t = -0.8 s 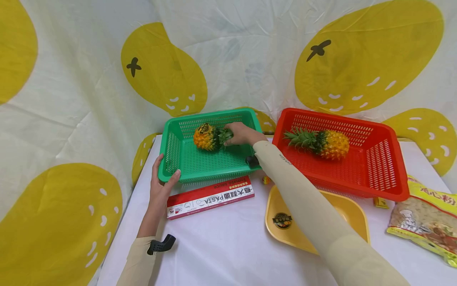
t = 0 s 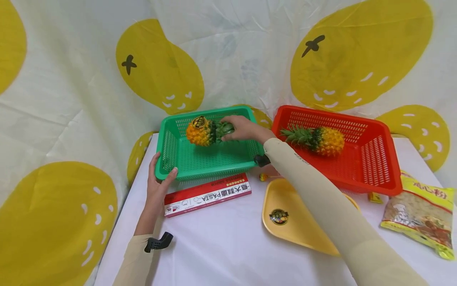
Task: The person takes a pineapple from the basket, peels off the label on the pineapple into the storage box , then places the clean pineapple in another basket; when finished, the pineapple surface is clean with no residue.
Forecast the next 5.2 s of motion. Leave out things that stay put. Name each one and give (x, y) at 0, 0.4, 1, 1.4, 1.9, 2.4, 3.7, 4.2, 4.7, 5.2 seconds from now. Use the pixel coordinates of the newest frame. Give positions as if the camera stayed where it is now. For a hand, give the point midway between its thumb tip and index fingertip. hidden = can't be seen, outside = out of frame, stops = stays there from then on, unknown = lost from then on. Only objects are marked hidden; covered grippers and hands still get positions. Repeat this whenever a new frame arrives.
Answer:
small pineapple: (207, 131) (210, 130) (212, 155) (211, 173) (210, 199) (210, 219) (213, 224) stops
round black and gold label: (200, 122) (202, 121) (203, 147) (201, 165) (200, 192) (199, 212) (205, 217) stops
right hand: (224, 130) (229, 130) (233, 151) (233, 167) (232, 192) (230, 210) (232, 216) (233, 216) (235, 217) (234, 213)

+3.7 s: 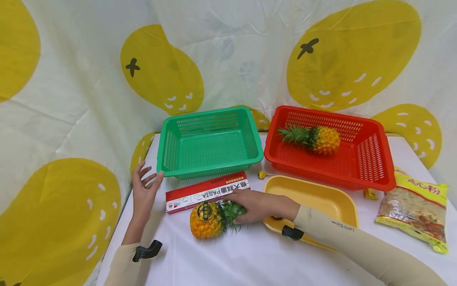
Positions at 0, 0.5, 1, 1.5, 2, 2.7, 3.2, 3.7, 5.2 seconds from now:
round black and gold label: (205, 211) (205, 211) (205, 211) (205, 211) (205, 213) (205, 213) (229, 193) (256, 190) (275, 198)
left hand: (156, 169) (179, 193) (208, 212) (213, 215) stops
right hand: (231, 212) (232, 212) (234, 213) (233, 209) (214, 201) (215, 206) (238, 188) (263, 183) (282, 189)

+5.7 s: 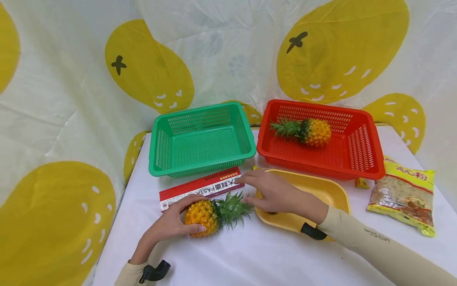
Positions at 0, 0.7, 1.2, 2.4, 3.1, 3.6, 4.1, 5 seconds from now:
small pineapple: (211, 216) (208, 219) (208, 219) (208, 222) (207, 222) (204, 225) (199, 218) (230, 159)
left hand: (210, 214) (209, 215) (209, 215) (163, 164) (164, 159) stops
right hand: (243, 194) (218, 216) (218, 216) (219, 219) (220, 218) (218, 220) (213, 212) (245, 159)

